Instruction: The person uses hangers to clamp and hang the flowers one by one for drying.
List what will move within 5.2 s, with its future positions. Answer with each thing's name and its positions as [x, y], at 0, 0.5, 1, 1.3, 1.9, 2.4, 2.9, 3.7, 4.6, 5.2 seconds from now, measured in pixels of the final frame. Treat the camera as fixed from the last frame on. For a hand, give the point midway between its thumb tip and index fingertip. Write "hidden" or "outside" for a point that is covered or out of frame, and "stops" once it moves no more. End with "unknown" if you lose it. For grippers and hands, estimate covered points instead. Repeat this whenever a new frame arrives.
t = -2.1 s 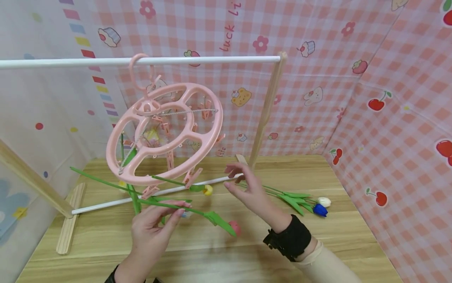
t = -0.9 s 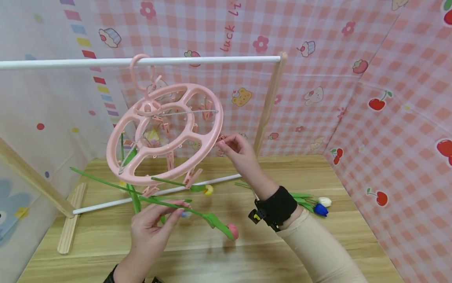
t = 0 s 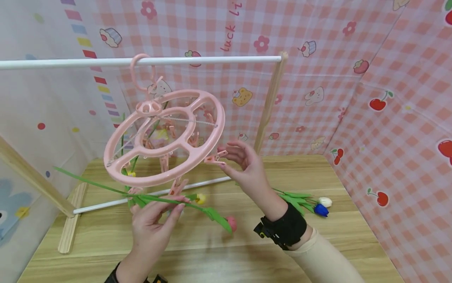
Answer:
pink artificial tulip: [191, 205] [186, 199] [183, 197] [183, 197] [183, 197] [183, 197] [183, 197] [186, 188] [198, 176] [198, 176]
left hand: [185, 201] [175, 194] [167, 187] [166, 187] [165, 186] [167, 187] [169, 188] [163, 184] [150, 189] [32, 187]
right hand: [223, 154] [219, 165] [213, 169] [212, 172] [212, 176] [212, 177] [211, 177] [210, 175] [220, 177] [245, 179]

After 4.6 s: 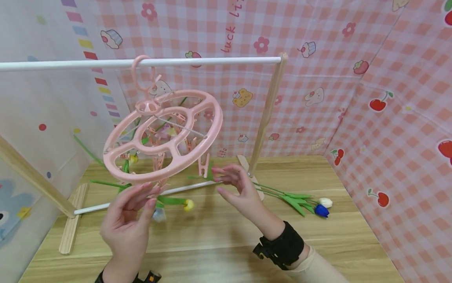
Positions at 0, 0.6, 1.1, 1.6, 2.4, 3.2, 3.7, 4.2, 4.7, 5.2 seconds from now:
blue artificial tulip: [287, 199] [287, 199] [287, 199] [287, 199] [281, 195] [277, 197] [277, 196] [276, 188] [279, 184] [283, 185]
left hand: [150, 190] [33, 187] [15, 168] [15, 175] [37, 170] [36, 170] [36, 170] [37, 170] [37, 170] [24, 175]
right hand: [220, 177] [245, 179] [266, 185] [275, 189] [274, 194] [273, 196] [274, 194] [274, 188] [278, 180] [277, 181]

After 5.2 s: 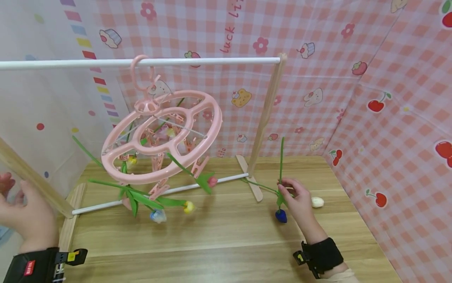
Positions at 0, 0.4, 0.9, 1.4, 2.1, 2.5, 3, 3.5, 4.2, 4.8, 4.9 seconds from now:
blue artificial tulip: [280, 186] [277, 187] [264, 188] [246, 198] [215, 209] [213, 209] [208, 208] [207, 208] [204, 209] stops
left hand: [22, 174] [56, 181] [148, 196] [193, 205] [209, 208] [208, 206] [203, 204] [202, 204] [198, 203] stops
right hand: [275, 181] [271, 183] [259, 187] [243, 196] [223, 207] [221, 208] [222, 208] [222, 211] [223, 199] [230, 140] [232, 131]

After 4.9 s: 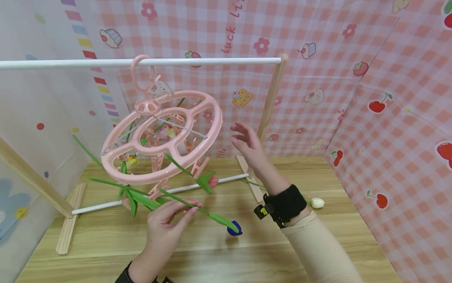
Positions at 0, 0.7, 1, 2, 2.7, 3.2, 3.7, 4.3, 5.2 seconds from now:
pink round clip hanger: [162, 134] [162, 135] [162, 135] [161, 140] [158, 143] [153, 145] stops
blue artificial tulip: [202, 211] [205, 211] [203, 211] [186, 199] [186, 197] [189, 198] [185, 194] stops
left hand: [198, 204] [198, 204] [197, 203] [189, 196] [182, 194] [183, 192] [179, 190] [176, 190] [178, 187]
right hand: [233, 131] [218, 125] [217, 132] [224, 149] [213, 168] [208, 176] stops

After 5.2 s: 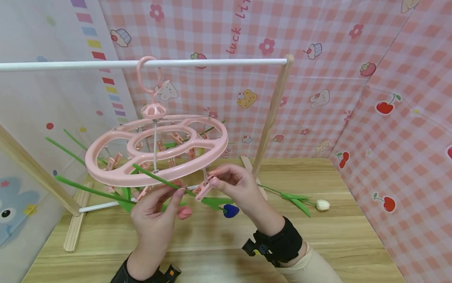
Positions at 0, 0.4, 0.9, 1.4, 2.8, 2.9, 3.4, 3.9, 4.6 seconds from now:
pink round clip hanger: [157, 145] [157, 145] [158, 144] [164, 141] [164, 134] stops
blue artificial tulip: [189, 193] [189, 192] [194, 189] [206, 170] [225, 131] stops
left hand: [183, 186] [182, 185] [183, 185] [184, 191] [163, 199] [157, 198] [103, 191] [68, 174] [35, 170]
right hand: [211, 177] [211, 176] [211, 172] [218, 162] [229, 164] [232, 165] [250, 174] [267, 180] [276, 190]

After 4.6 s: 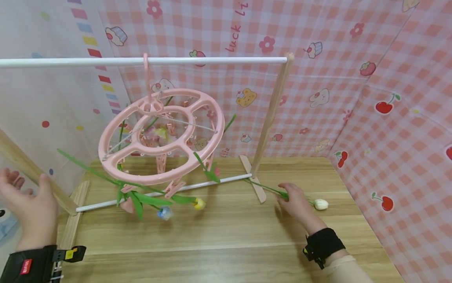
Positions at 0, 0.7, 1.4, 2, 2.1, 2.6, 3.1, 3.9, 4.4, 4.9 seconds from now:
white artificial tulip: [284, 195] [282, 195] [281, 200] [282, 203] [282, 203] [281, 203] [281, 202] [267, 195] [256, 197] [242, 206]
left hand: [30, 170] [43, 170] [43, 172] [42, 172] [43, 172] [42, 171] [25, 170] [68, 183] [141, 199] [181, 224]
right hand: [275, 189] [274, 190] [275, 197] [277, 200] [277, 201] [274, 201] [274, 200] [262, 194] [249, 196] [235, 203]

